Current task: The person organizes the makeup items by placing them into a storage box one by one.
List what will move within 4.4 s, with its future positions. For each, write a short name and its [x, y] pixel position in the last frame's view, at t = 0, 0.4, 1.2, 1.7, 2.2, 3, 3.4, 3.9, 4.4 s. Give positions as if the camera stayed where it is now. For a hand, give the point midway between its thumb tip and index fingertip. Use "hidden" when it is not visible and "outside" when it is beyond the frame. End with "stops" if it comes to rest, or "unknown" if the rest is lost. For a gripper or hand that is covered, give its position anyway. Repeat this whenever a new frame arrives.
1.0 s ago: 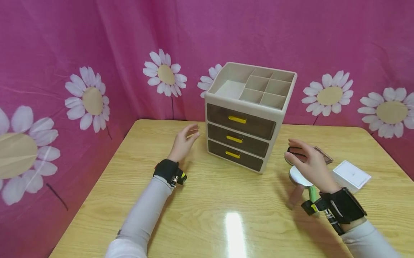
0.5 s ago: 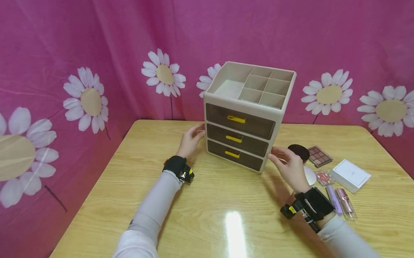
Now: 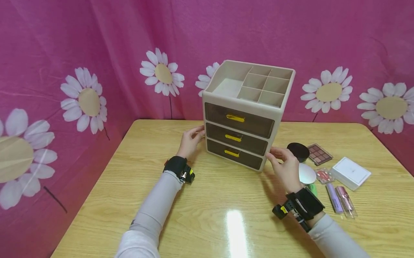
beige makeup storage box with drawers: [244, 113] [244, 113] [241, 109] [242, 106] stops
translucent drawer with gold handle: [238, 120] [238, 120] [240, 115] [242, 112] stops
right hand: [268, 151] [268, 150] [270, 141] [270, 136] stops

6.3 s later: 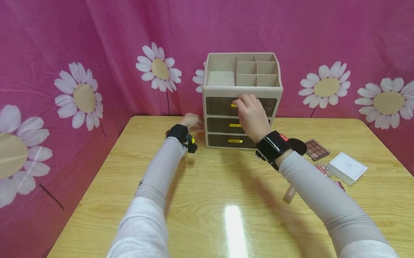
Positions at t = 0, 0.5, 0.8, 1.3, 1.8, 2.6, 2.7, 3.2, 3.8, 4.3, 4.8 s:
translucent drawer with gold handle: [241, 107] [240, 107] [241, 110] [242, 116] [243, 121] [243, 125] stops
right hand: [238, 107] [239, 107] [240, 112] [240, 121] [239, 129] [239, 136] [239, 136] [239, 139] [278, 126] [299, 145] [290, 161]

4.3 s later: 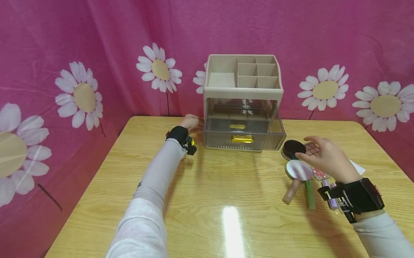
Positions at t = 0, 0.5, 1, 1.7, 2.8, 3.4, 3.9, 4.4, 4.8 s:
round mirrored silver compact: [299, 170] [299, 170] [297, 168] [296, 168] [309, 138] [282, 102] [244, 102] [228, 110] [224, 114]
right hand: [298, 147] [289, 162] [289, 167] [289, 167] [298, 138] [274, 104] [241, 107] [226, 115] [225, 120]

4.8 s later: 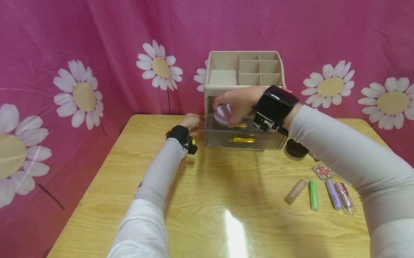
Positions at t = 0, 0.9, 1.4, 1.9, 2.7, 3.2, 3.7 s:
right hand: [226, 119] [222, 122] [222, 120] [223, 118] [222, 115] [251, 108] [311, 113]

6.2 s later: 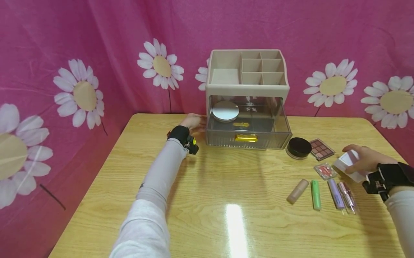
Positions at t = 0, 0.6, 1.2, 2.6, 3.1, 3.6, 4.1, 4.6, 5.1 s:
white square makeup case: [351, 166] [350, 133] [321, 105] [259, 114] [257, 118] [255, 119] [254, 118] [253, 116] [253, 113]
right hand: [341, 159] [337, 129] [309, 106] [250, 117] [250, 120] [248, 120] [250, 118] [250, 116] [245, 112]

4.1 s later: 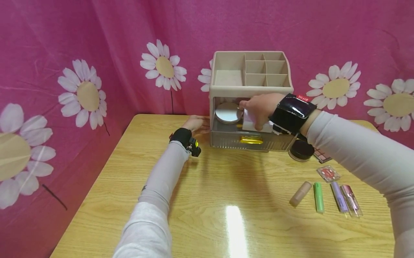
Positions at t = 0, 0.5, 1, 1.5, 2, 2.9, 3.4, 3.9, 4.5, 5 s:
white square makeup case: [257, 120] [256, 117] [256, 115] [257, 115] [259, 112] stops
round black-lidded powder jar: [301, 150] [301, 150] [301, 150] [301, 150] [301, 150] [301, 150] [301, 150] [301, 149] [301, 149] [317, 135]
right hand: [253, 120] [254, 117] [248, 114] [253, 116] [250, 107] [303, 125] [295, 145] [294, 148] [294, 148] [307, 134]

